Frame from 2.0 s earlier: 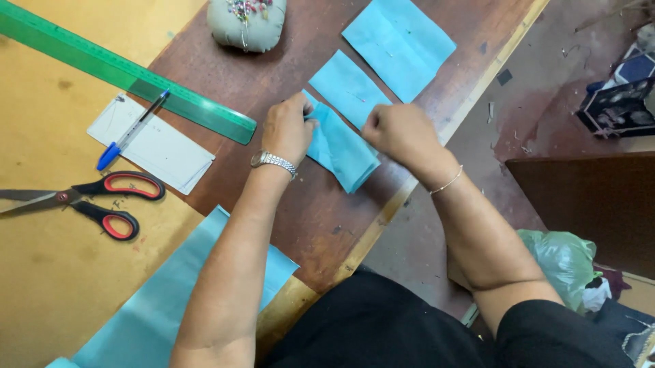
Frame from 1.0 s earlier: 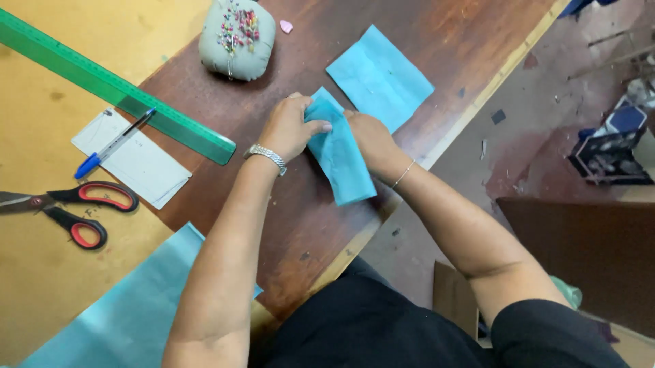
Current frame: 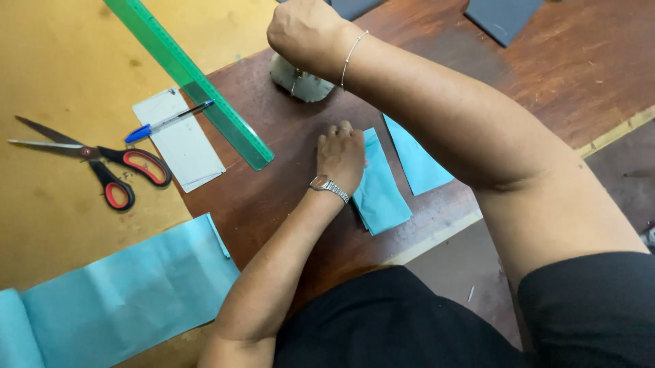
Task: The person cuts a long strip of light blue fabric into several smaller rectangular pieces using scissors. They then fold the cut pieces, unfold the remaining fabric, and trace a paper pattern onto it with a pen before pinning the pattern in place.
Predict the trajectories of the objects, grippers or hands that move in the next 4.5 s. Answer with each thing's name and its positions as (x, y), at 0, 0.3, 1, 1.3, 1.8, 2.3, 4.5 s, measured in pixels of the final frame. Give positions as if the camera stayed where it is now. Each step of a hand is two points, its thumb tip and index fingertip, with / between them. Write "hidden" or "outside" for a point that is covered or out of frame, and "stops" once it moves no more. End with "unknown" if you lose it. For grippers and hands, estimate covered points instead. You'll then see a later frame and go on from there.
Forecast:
bunch of small light blue fabric pieces: (379, 186) (378, 189) (419, 196) (417, 197) (414, 196) (432, 157) (514, 113)
wide light blue fabric rectangle: (418, 162) (418, 162) (418, 162) (418, 162) (418, 162) (444, 116) hidden
long light blue fabric strip: (118, 296) (118, 296) (118, 296) (118, 296) (118, 296) (118, 296) (128, 281)
left hand: (364, 160)/(357, 149) (359, 161)/(353, 144) (409, 168)/(403, 158) (406, 168)/(399, 159) (405, 169)/(403, 158) (413, 137)/(404, 125) (202, 310)/(211, 314)

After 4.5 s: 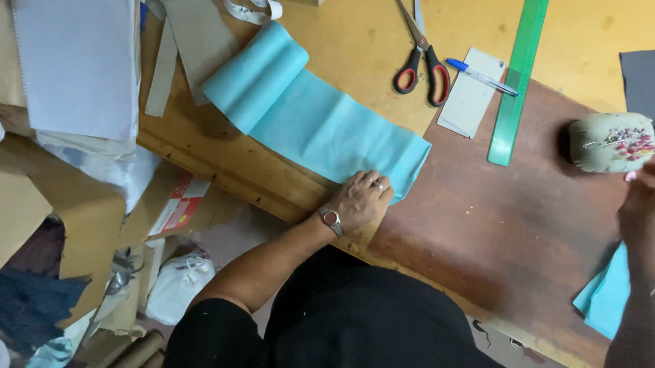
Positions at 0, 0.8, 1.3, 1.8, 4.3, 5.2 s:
long light blue fabric strip: (317, 123) (473, 217) (458, 226) (465, 230) (442, 189) (335, 145)
left hand: (378, 187)/(381, 196) (578, 320)/(581, 328) (420, 193)/(436, 160) (358, 173)/(361, 140) (297, 102)/(300, 85) (297, 121)/(280, 98)
right hand: (619, 198)/(626, 188) (624, 311)/(616, 295) (554, 299)/(584, 286) (625, 315)/(624, 313) outside (643, 331)/outside

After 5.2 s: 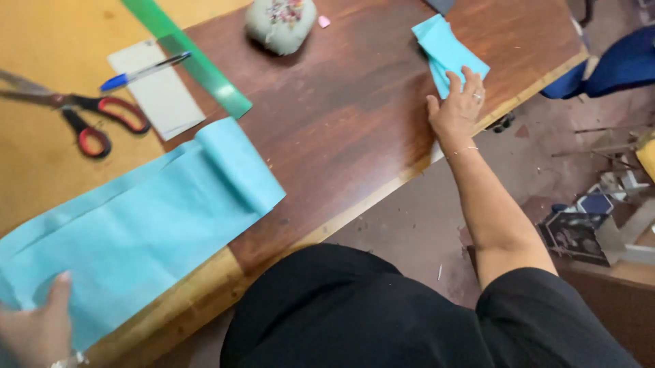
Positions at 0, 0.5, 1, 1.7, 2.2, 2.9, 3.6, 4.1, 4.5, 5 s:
bunch of small light blue fabric pieces: (448, 53) (439, 54) (408, 8) (384, 12) stops
long light blue fabric strip: (138, 233) (139, 232) (139, 230) (135, 231) (250, 179) (249, 179) (251, 176) (252, 175) (248, 179) (303, 147)
right hand: (430, 99)/(449, 74) (431, 61)/(466, 29) (402, 5)/outside (293, 144)/(295, 142) (427, 83)/(429, 74) (330, 160)/(329, 152) (295, 170)/(299, 166) (335, 140)/(341, 140) (395, 99)/(402, 99) (357, 109)/(361, 102)

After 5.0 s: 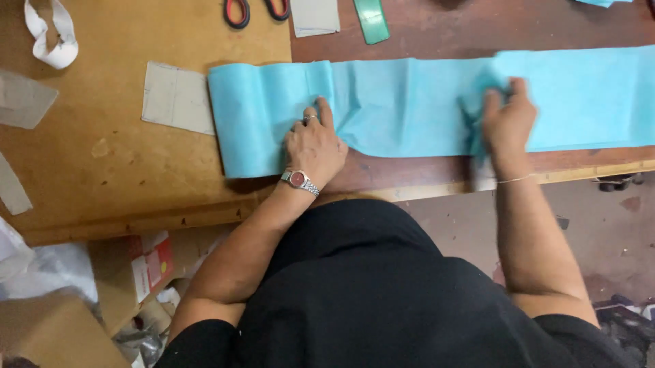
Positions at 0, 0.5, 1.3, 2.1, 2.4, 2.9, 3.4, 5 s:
long light blue fabric strip: (420, 107) (419, 102) (427, 95) (410, 102) (393, 101) (377, 99) (387, 98) (406, 117)
left hand: (336, 139)/(319, 98) (141, 128)/(124, 102) (296, 123)/(312, 97) (247, 175)/(245, 156) (343, 112)/(361, 93) (296, 96)/(281, 90) (280, 102)/(265, 102) (324, 107)/(303, 99)
right hand: (494, 92)/(502, 87) (601, 76)/(615, 72) (598, 89)/(610, 75) outside (409, 141)/(419, 97) outside outside outside

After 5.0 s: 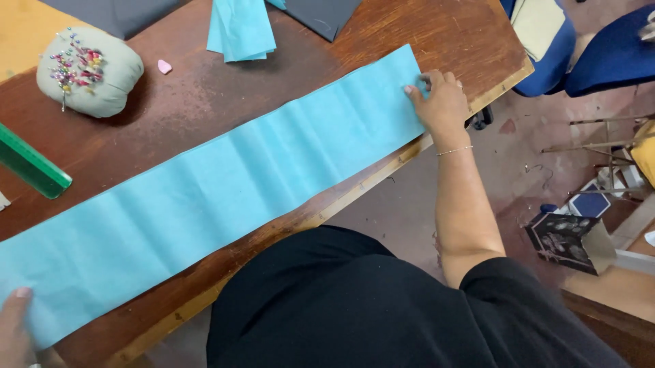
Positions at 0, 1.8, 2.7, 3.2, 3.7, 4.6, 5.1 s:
long light blue fabric strip: (215, 192) (182, 211) stops
blue ballpoint pen: outside outside outside (28, 146) (61, 181) (118, 242) (131, 258)
rectangular paper pattern: (3, 201) (3, 201) outside outside outside (12, 299) (14, 302)
left hand: (25, 285)/(7, 283) outside outside outside unknown

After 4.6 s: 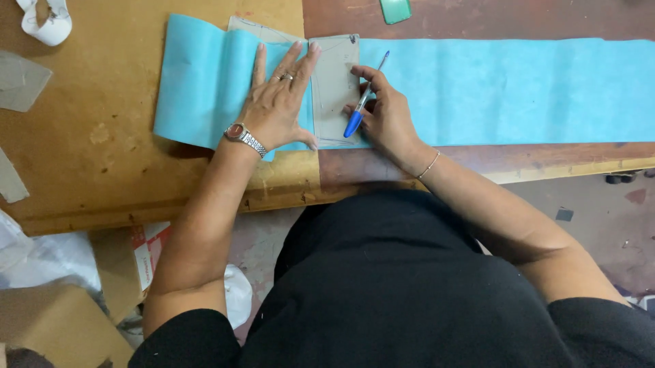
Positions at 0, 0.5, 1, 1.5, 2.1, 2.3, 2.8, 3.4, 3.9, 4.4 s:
blue ballpoint pen: (366, 94) (402, 108) (404, 84) (378, 102) (424, 98) (413, 98) (440, 95) (410, 108) (427, 110) (479, 100)
rectangular paper pattern: (336, 89) (328, 93) (328, 93) (331, 88) (385, 88) (377, 89) (377, 91) (376, 88) (387, 81) (441, 89)
left hand: (318, 155)/(315, 50) (316, 155)/(323, 57) (318, 154)/(327, 60) (328, 155)/(324, 57) (372, 135)/(367, 102) (378, 146)/(370, 105) (374, 143)/(367, 108) (373, 142)/(368, 108) (381, 142)/(371, 101) (400, 147)/(390, 114)
right hand: (348, 108)/(354, 71) (381, 89)/(370, 85) (377, 70)/(374, 79) (356, 91)/(375, 86) (402, 94)/(418, 87) (394, 98)/(410, 86) (419, 81)/(413, 81) (385, 107)/(409, 93) (408, 96)/(426, 90) (462, 95)/(476, 89)

